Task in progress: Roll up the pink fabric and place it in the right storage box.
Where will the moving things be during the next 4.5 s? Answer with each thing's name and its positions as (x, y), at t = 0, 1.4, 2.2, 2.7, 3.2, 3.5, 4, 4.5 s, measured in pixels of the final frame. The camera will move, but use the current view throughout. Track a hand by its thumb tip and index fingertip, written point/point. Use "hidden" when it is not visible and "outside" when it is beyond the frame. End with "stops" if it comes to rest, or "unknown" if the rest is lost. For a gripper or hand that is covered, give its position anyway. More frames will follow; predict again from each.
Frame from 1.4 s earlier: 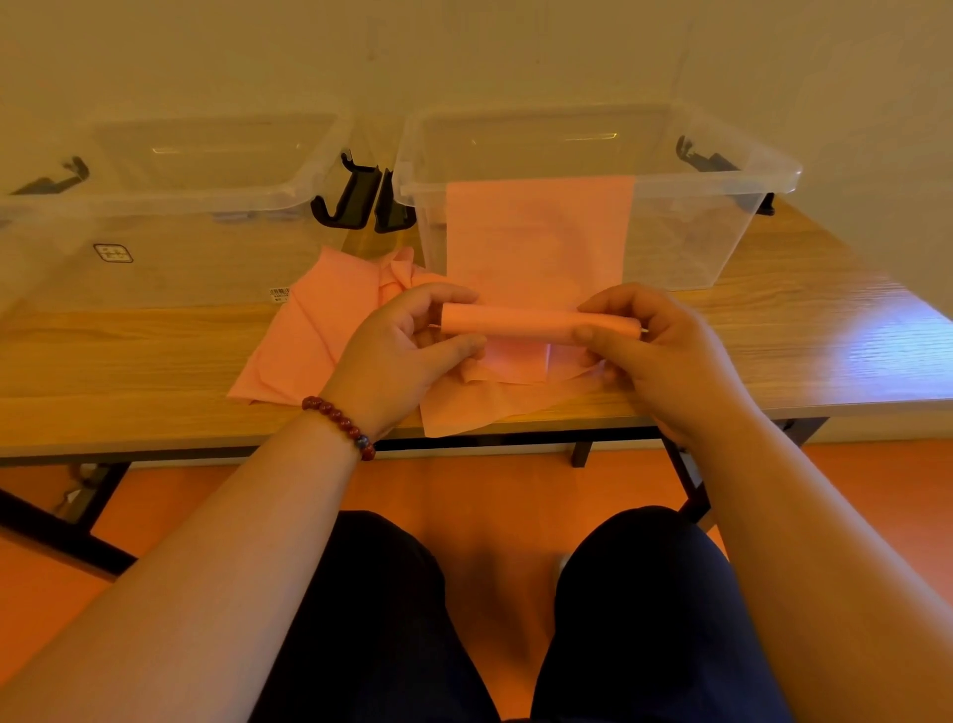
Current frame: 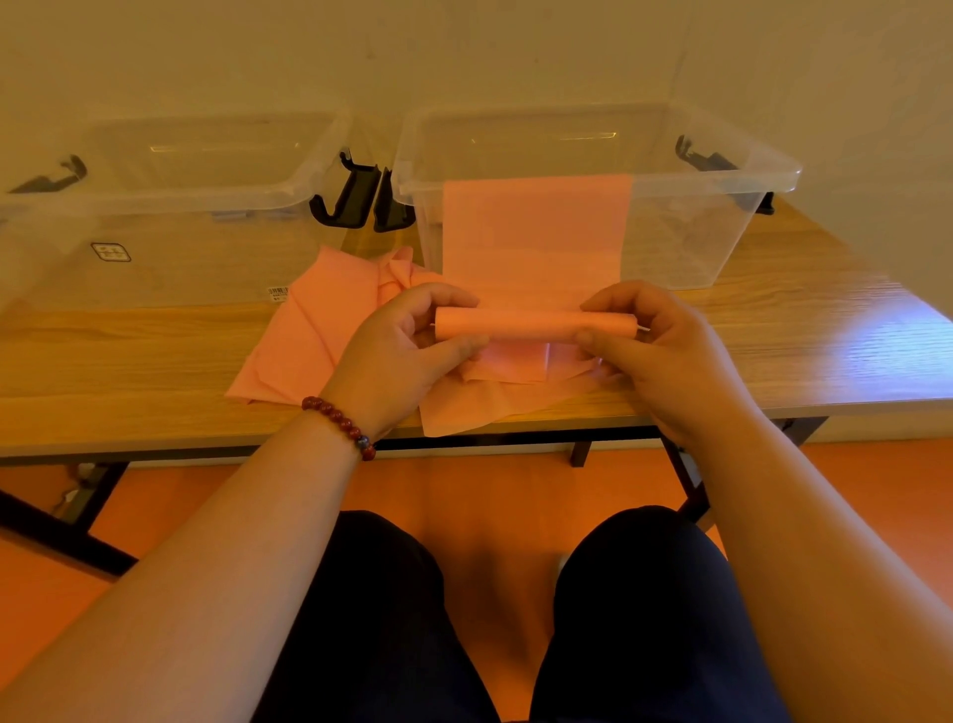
right hand: (577, 333)/(581, 308) (579, 324)/(582, 301) (569, 333)/(575, 308) (575, 323)/(577, 304) (576, 320)/(575, 307) (570, 338)/(576, 303) (571, 340)/(576, 315) (562, 356)/(564, 310)

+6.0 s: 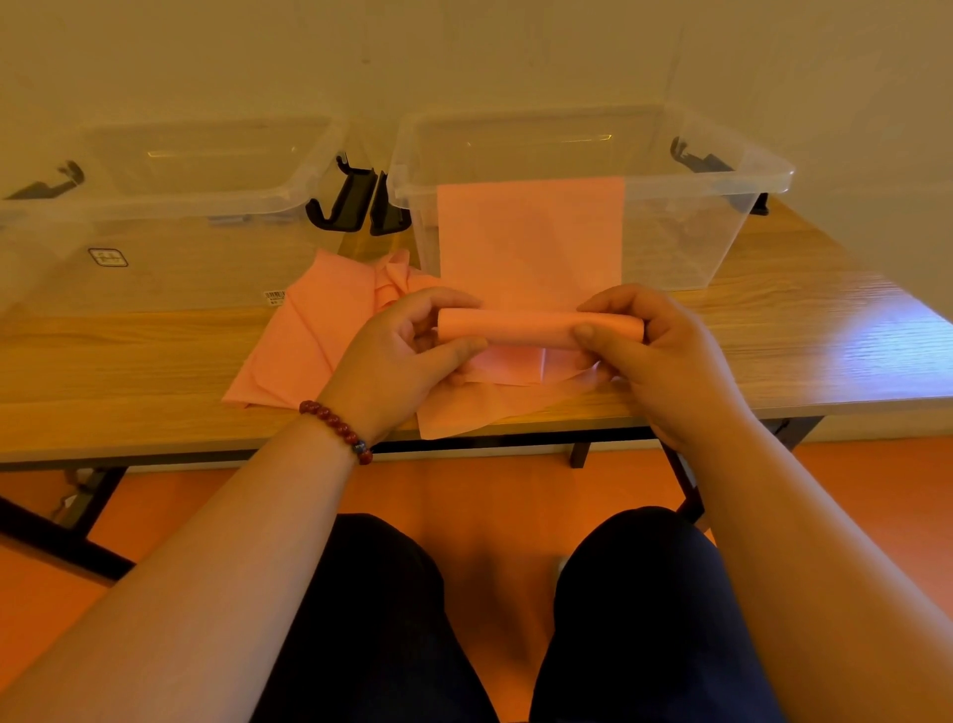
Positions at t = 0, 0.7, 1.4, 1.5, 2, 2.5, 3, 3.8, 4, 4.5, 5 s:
pink fabric strip: (538, 325) (533, 326) (533, 333) (533, 332) (536, 330) (534, 329) (537, 330) (536, 330) (532, 328) (534, 309) (531, 279)
left hand: (484, 338)/(483, 301) (478, 328)/(486, 307) (485, 344)/(485, 310) (481, 336)/(483, 312) (482, 334)/(484, 306) (484, 337)/(486, 310) (482, 336)/(487, 311) (486, 345)/(486, 307) (479, 329)/(476, 300) (486, 313)/(483, 292) (477, 269)/(476, 256)
right hand: (577, 323)/(580, 307) (567, 342)/(576, 298) (572, 325)/(577, 308) (566, 336)/(576, 304) (566, 342)/(575, 299) (569, 337)/(576, 301) (569, 335)/(576, 307) (576, 323)/(583, 305) (581, 310)/(586, 300) (574, 311)/(592, 279) (574, 276)/(595, 241)

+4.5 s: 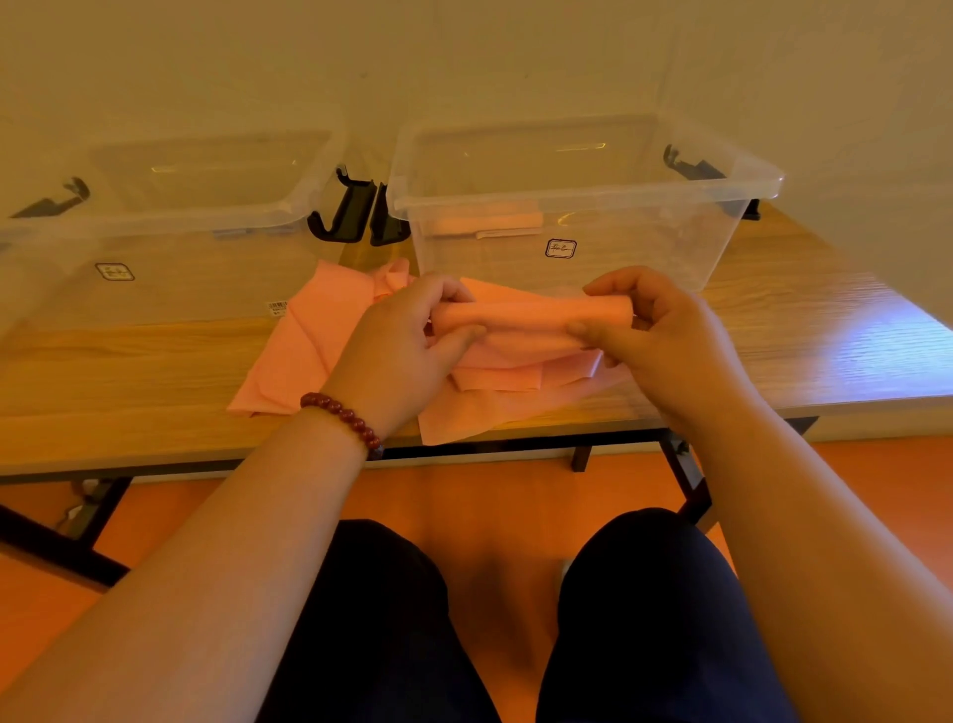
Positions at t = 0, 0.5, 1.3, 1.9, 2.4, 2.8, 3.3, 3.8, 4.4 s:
pink fabric strip: (532, 316) (528, 288) (504, 252) (506, 243) (496, 236) stops
left hand: (485, 321)/(481, 301) (475, 278)/(474, 266) (448, 264)/(446, 235) (438, 225)/(414, 196) (425, 229)/(406, 201) (415, 226)/(412, 209) (432, 241)/(413, 208) (425, 246)/(401, 205) (433, 238)/(402, 200)
right hand: (571, 318)/(587, 286) (570, 284)/(589, 250) (558, 244)/(599, 209) (581, 206)/(587, 188) (563, 224)/(580, 179) (576, 227)/(577, 192) (587, 211)/(590, 172) (575, 214)/(569, 196) (562, 236)/(572, 208)

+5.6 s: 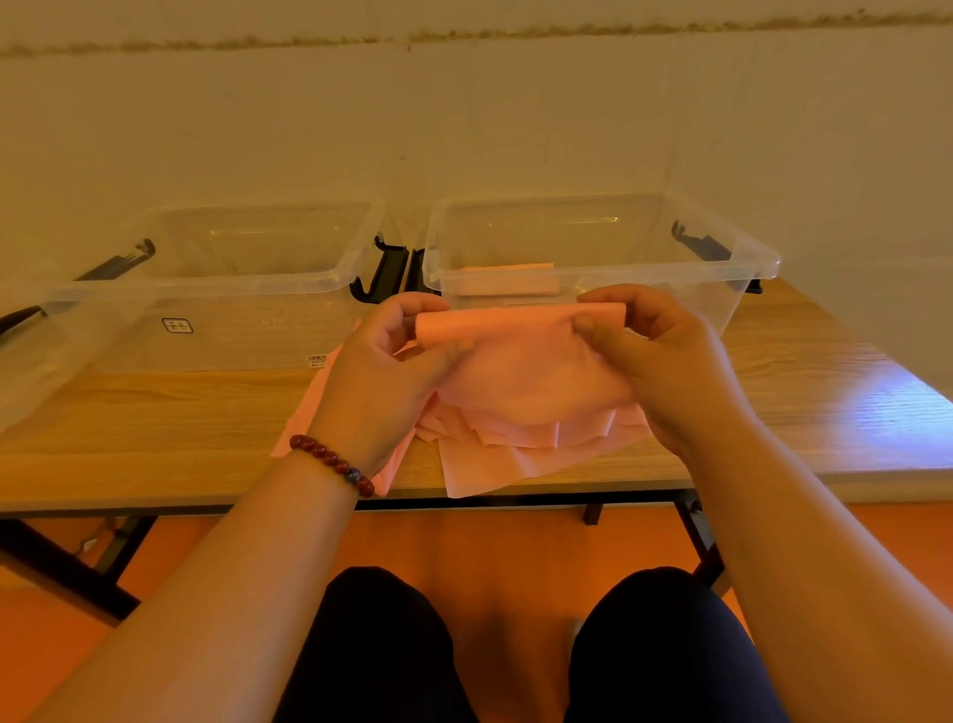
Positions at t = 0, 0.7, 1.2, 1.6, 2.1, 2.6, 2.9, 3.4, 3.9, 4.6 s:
pink fabric strip: (520, 323) (521, 321) (522, 331) (524, 329) (522, 333) (523, 340) (522, 345) (506, 339) (505, 291) (499, 210)
left hand: (466, 330)/(451, 301) (459, 322)/(450, 292) (450, 319)/(444, 294) (461, 333)/(451, 292) (466, 339)/(448, 288) (463, 344)/(455, 306) (467, 362)/(474, 318) (458, 344)/(463, 312) (436, 281)/(440, 253) (433, 229)/(440, 225)
right hand: (577, 314)/(581, 293) (585, 313)/(583, 304) (578, 313)/(589, 278) (579, 324)/(582, 298) (575, 334)/(577, 303) (565, 344)/(569, 308) (559, 347)/(566, 313) (541, 356)/(530, 308) (548, 302)/(543, 269) (530, 202)/(520, 194)

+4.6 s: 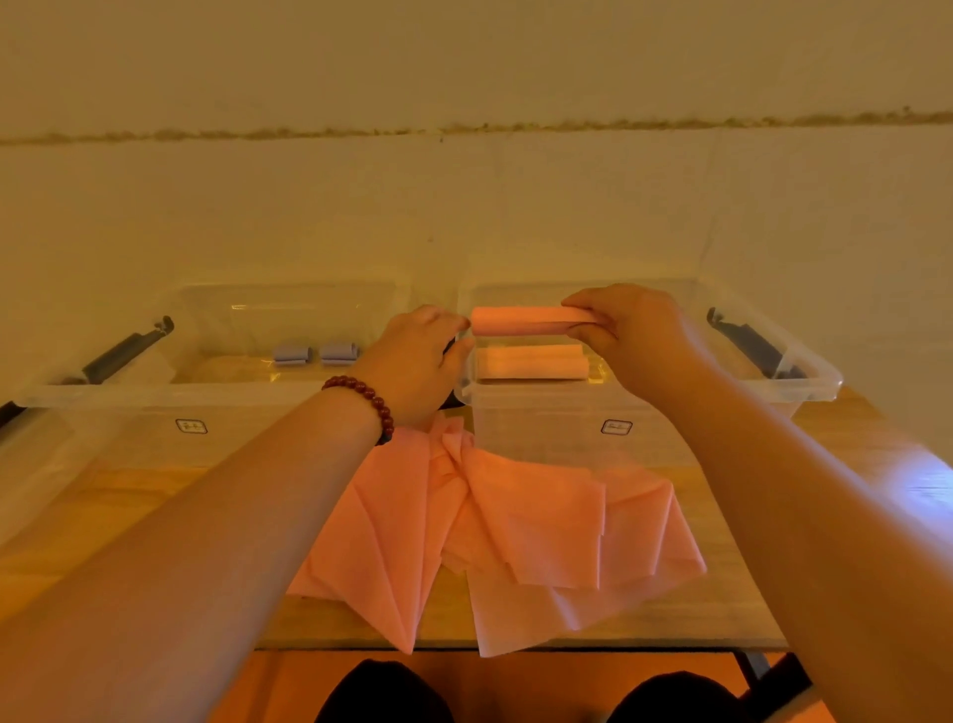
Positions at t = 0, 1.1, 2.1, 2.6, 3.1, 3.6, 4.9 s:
pink fabric strip: (536, 319) (522, 333) (532, 369) stops
left hand: (466, 336)/(471, 325) (478, 309)/(477, 293) stops
right hand: (571, 314)/(558, 302) (548, 333)/(540, 328) (550, 369)/(551, 357) (554, 372)/(555, 366) (561, 384)/(554, 364) (561, 366)/(554, 360) (564, 372)/(556, 363)

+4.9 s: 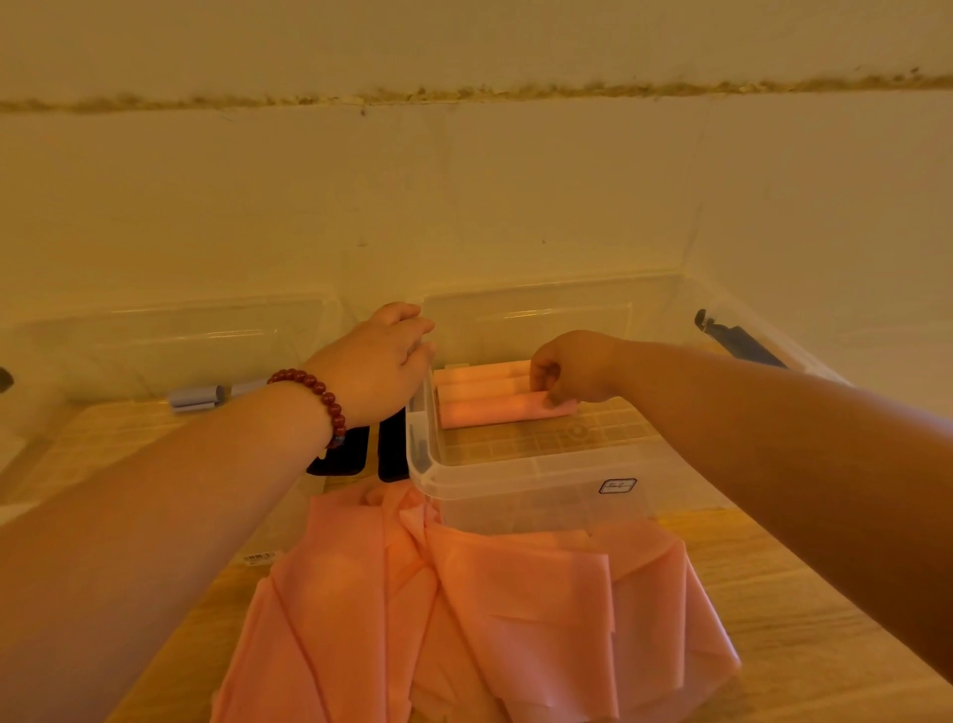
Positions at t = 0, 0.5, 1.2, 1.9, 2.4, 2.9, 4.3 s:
pink fabric strip: (508, 408) (508, 408) (495, 429) (495, 429) (495, 429) (495, 429) hidden
crumpled pink fabric: (484, 599) (484, 599) (484, 599) (484, 599) (484, 599) (463, 587) (496, 548)
left hand: (434, 337)/(434, 314) (433, 337)/(433, 314) (434, 336)/(434, 316) (431, 367)/(434, 344) (426, 520)/(438, 457) (410, 652)/(373, 582) (448, 453)/(467, 493)
right hand: (542, 399)/(531, 385) (543, 394)/(532, 384) (525, 361)/(521, 346) (485, 379)/(478, 358) (509, 542)/(501, 482) (514, 679)/(499, 586) (634, 432)/(655, 508)

